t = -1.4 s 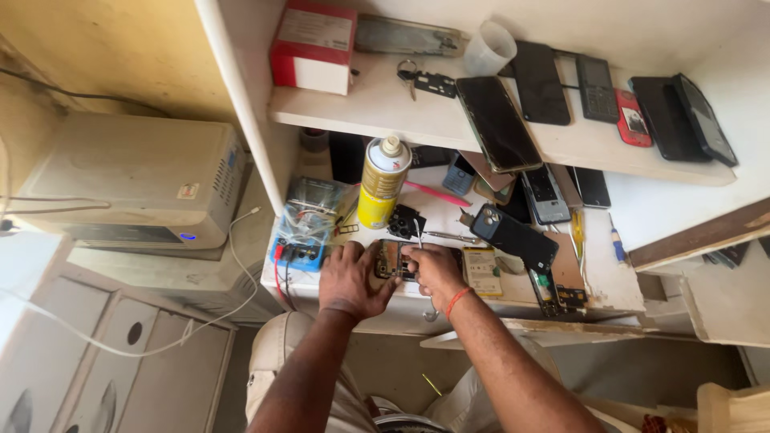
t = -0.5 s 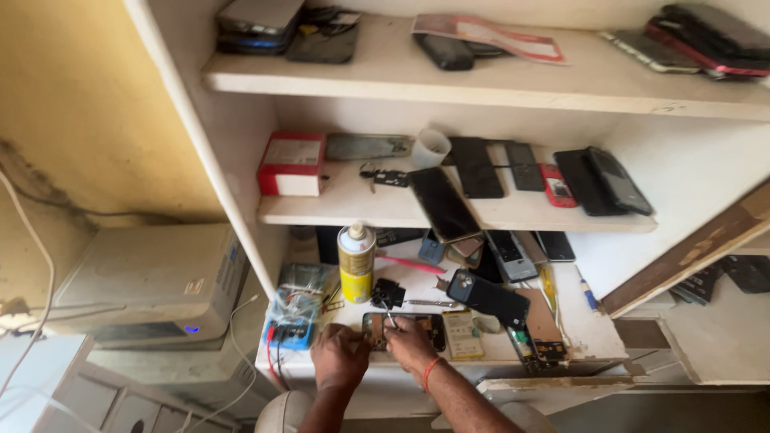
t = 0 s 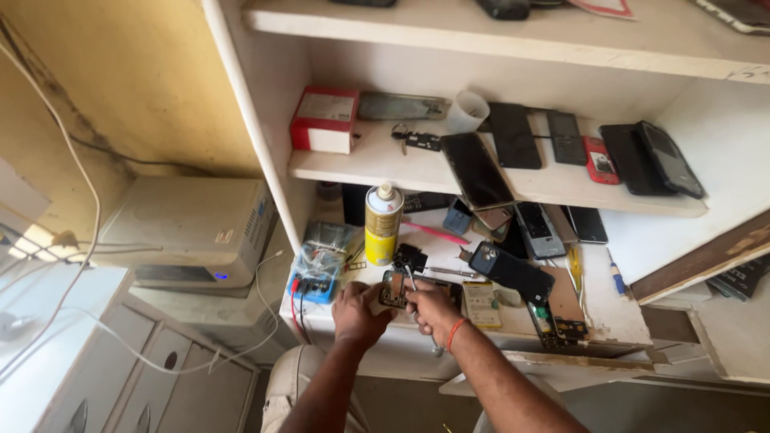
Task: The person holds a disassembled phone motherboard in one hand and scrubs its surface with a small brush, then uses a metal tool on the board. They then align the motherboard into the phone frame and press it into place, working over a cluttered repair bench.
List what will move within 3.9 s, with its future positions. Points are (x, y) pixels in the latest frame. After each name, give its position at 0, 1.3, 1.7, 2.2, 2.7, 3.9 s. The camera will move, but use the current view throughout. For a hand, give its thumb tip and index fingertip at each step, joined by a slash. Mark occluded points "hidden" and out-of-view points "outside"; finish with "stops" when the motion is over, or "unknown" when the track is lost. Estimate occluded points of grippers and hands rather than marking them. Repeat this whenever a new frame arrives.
left hand: (396, 314)/(384, 282) (387, 305)/(376, 282) (387, 306)/(376, 284) (385, 301)/(383, 288) (387, 297)/(382, 289) (380, 291)/(378, 275)
right hand: (408, 293)/(403, 282) (410, 300)/(403, 298) (403, 296)/(393, 296) (408, 307)/(404, 299) (406, 304)/(406, 298) (395, 285)/(396, 289)

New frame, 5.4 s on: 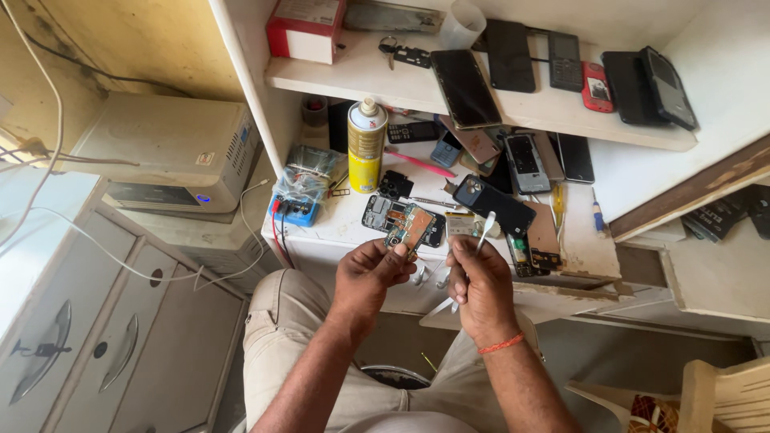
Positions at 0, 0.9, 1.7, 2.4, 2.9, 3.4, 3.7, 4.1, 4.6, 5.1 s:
phone motherboard with copper shield: (411, 229) (399, 218) (387, 254) stops
double-ended metal pry tool: (474, 259) (467, 268) (487, 276) (509, 286) (470, 302) (462, 309) (465, 306) (462, 303) (463, 298) (457, 299)
left hand: (401, 247)/(402, 258) (389, 242)/(392, 251) (331, 224)/(397, 212) (322, 217)/(404, 208) (316, 214)/(405, 202) (322, 212)/(405, 203) (325, 211)/(405, 202) stops
right hand: (461, 246)/(453, 243) (454, 256)/(446, 259) (441, 275)/(440, 259) (543, 277)/(491, 270) (447, 293)/(449, 279) (434, 299)/(437, 286) (441, 291)/(443, 276) (436, 295)/(440, 279) (442, 292)/(447, 274) (434, 293)/(439, 277)

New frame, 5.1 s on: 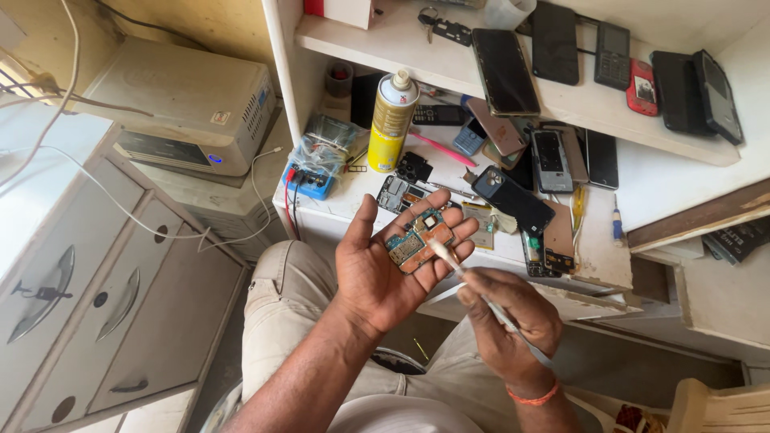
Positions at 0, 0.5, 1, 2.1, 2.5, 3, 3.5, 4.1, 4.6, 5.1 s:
double-ended metal pry tool: (488, 301) (487, 302) (481, 307) (513, 299) (501, 303) (491, 308) (501, 307) (496, 315) (488, 314) (481, 314)
left hand: (363, 195)/(444, 194) (365, 197)/(443, 196) (364, 196)/(439, 193) (393, 208)/(432, 211) (373, 203)/(428, 203) (368, 202)/(426, 202) (371, 203)/(426, 204) (371, 206)/(426, 207) (367, 206)/(421, 206) (363, 206)/(422, 206)
right hand: (465, 292)/(472, 276) (461, 293)/(468, 275) (458, 302)/(465, 282) (491, 286)/(496, 268) (480, 291)/(482, 275) (469, 292)/(474, 277) (480, 291)/(484, 277) (475, 301)/(480, 284) (467, 301)/(470, 284) (461, 303)/(461, 280)

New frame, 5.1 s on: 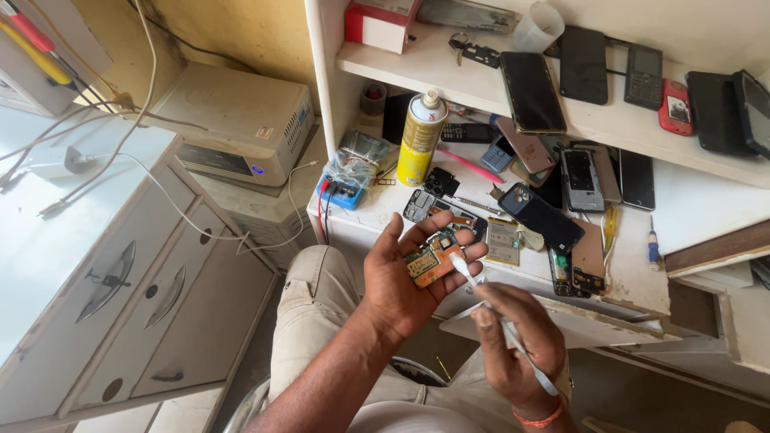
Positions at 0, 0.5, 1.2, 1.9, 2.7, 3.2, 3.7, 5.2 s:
phone motherboard with copper shield: (434, 256) (429, 244) (417, 229) (413, 230) (419, 234) (421, 237) (419, 239) (412, 236)
double-ended metal pry tool: (502, 321) (477, 331) (465, 303) (474, 288) (492, 294) (502, 288) (494, 293) (506, 285)
left hand: (392, 214)/(447, 216) (370, 205)/(441, 202) (352, 194)/(428, 185) (351, 196)/(423, 188) (359, 195)/(425, 190) (357, 195)/(429, 190) (343, 198)/(429, 187) (333, 196)/(422, 184)
right hand: (482, 310)/(483, 288) (458, 320)/(459, 304) (446, 295)/(446, 277) (459, 278)/(461, 261) (473, 273)/(474, 256) (485, 273)/(489, 257) (476, 274)/(479, 257) (491, 271)/(496, 255)

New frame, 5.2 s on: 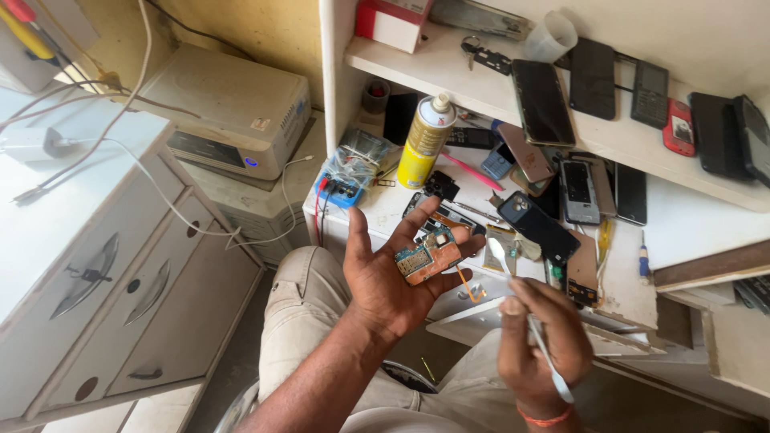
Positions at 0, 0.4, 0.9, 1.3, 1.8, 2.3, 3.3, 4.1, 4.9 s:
phone motherboard with copper shield: (427, 256) (434, 268) (452, 292) (460, 272) (451, 266) (406, 247) (382, 245) (366, 233) (378, 231)
double-ended metal pry tool: (529, 316) (517, 320) (503, 312) (507, 299) (477, 299) (468, 306) (469, 206) hidden (474, 193)
pink toothbrush: (472, 171) (472, 171) (472, 171) (472, 171) (472, 171) (472, 171) (472, 171) (455, 158) (460, 275)
left hand: (344, 209)/(439, 199) (424, 238)/(440, 221) (454, 279)/(452, 260) (444, 266)/(449, 271) (449, 278)/(449, 259) (375, 240)/(420, 246) (361, 238)/(398, 238) (338, 228)/(388, 213) (338, 201)/(394, 197)
right hand: (513, 299)/(519, 283) (495, 292)/(490, 273) (478, 291)/(477, 283) (481, 281)/(483, 270) (452, 286)/(463, 275) (438, 287)/(449, 272) (464, 213)/(474, 223) (454, 155)/(457, 151) (461, 292)/(467, 283)

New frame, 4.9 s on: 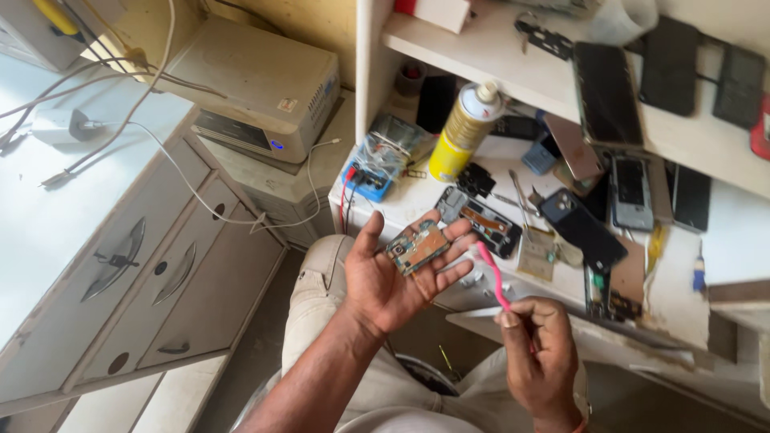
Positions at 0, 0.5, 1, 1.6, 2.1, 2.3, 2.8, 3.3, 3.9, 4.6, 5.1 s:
phone motherboard with copper shield: (417, 247) (447, 280) (432, 285) (424, 281) (428, 287) (437, 280) (439, 283) (443, 291) (430, 275) (417, 269) (418, 268)
pink toothbrush: (500, 292) (480, 334) (467, 389) (493, 347) (589, 295) (537, 291) (509, 324) (504, 295) (508, 312) (499, 313) (496, 315)
left hand: (374, 211)/(438, 210) (387, 245)/(471, 244) (367, 244)/(448, 245) (366, 234)/(442, 237) (378, 227)/(450, 250) (390, 224)/(461, 245) (354, 224)/(484, 235) (353, 233)/(485, 247) (327, 231)/(469, 219) (327, 221)/(446, 198) (340, 220)/(440, 201)
right hand: (504, 317)/(512, 308) (512, 369)/(505, 348) (515, 424)/(495, 393) (532, 379)/(523, 363) (580, 324)/(578, 311) (547, 323)/(545, 319) (519, 348)/(524, 316) (504, 332)/(499, 328) (511, 345)/(512, 313) stops

